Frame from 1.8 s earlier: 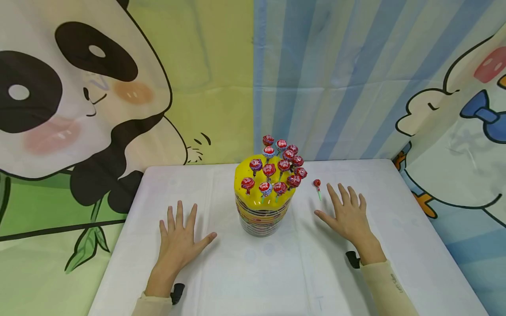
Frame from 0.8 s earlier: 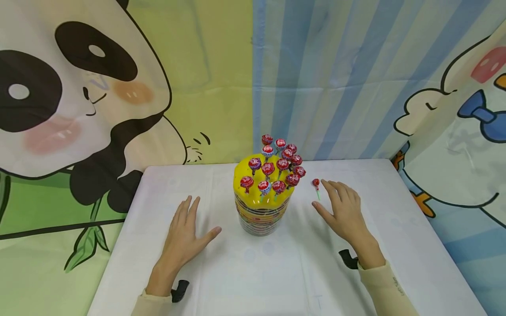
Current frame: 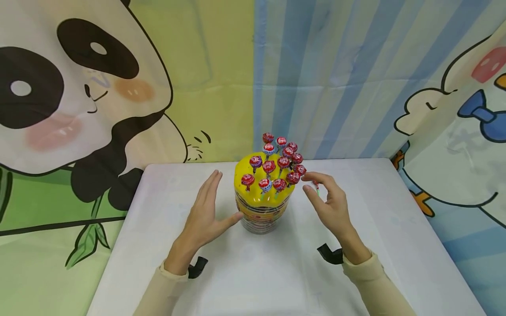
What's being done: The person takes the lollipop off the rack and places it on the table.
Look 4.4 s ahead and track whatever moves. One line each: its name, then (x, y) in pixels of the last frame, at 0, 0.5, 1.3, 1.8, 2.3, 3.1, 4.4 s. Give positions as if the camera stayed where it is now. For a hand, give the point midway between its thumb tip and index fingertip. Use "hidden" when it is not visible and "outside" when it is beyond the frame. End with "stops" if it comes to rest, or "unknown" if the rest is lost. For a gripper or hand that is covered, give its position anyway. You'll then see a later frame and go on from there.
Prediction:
red lollipop with green stick: (300, 170) (300, 170) (299, 170) (312, 166) (335, 162) (326, 178) (327, 181)
left hand: (230, 194) (245, 185) (251, 181) stops
right hand: (304, 182) (296, 179) (295, 179) (306, 174) (331, 172) (327, 187) (327, 180)

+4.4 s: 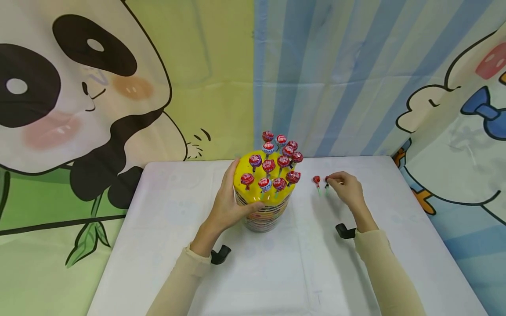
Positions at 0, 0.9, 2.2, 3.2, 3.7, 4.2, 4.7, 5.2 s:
red lollipop with yellow stick: (293, 177) (293, 178) (291, 176) (330, 161) (340, 169) (336, 177) (334, 179) (332, 179)
right hand: (328, 178) (296, 185) (288, 185) (326, 171) (338, 177) (338, 186) stops

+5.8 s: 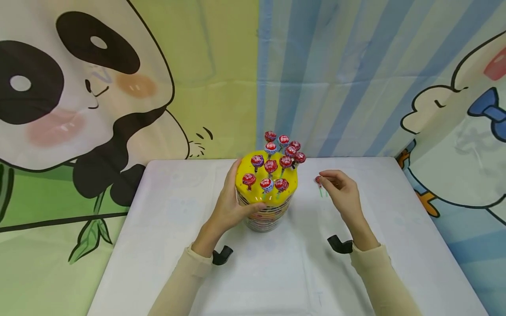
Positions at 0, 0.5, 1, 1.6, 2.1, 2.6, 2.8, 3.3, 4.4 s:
red lollipop with green stick: (281, 184) (281, 184) (281, 185) (282, 185) (282, 185) (295, 176) (307, 173) (330, 175) (343, 181)
right hand: (319, 177) (293, 192) (280, 196) (279, 196) (279, 195) (290, 190) (301, 187) (326, 184) (345, 189)

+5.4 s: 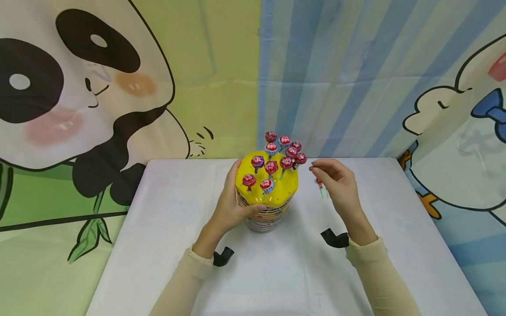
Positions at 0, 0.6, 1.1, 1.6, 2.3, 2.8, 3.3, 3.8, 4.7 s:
red lollipop with dark wrapper twist: (300, 159) (301, 159) (305, 154) (327, 151) (359, 175) (356, 184) stops
right hand: (312, 167) (297, 167) (301, 162) (323, 161) (357, 182) (358, 191) (357, 189) (349, 176) (289, 177)

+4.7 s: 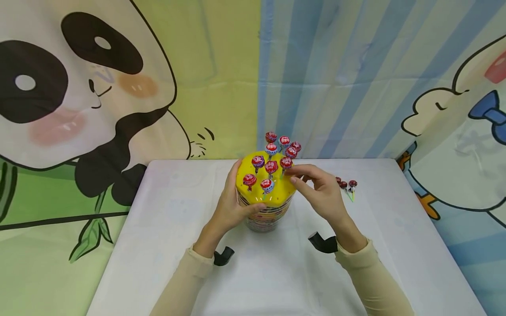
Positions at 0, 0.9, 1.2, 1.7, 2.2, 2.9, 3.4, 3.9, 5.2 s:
pinkish-red lollipop with green stick: (286, 162) (287, 162) (306, 153) (349, 150) (365, 168) (360, 184) stops
right hand: (289, 176) (284, 173) (299, 166) (343, 162) (361, 177) (362, 194) (363, 188) (343, 165) (290, 158)

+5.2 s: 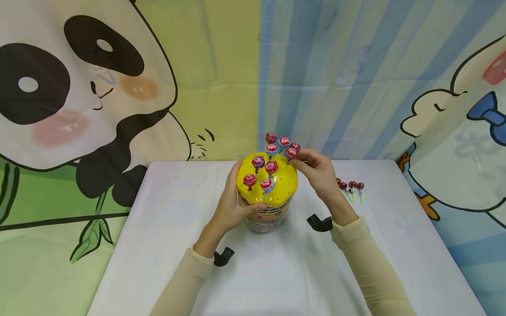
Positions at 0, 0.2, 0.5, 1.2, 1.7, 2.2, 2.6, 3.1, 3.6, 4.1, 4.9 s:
red lollipop with yellow stick: (295, 147) (294, 147) (296, 145) (329, 155) (366, 173) (369, 185) stops
right hand: (290, 159) (290, 159) (292, 155) (327, 165) (365, 181) (370, 194) (371, 196) (372, 191) (340, 168) (299, 165) (285, 165)

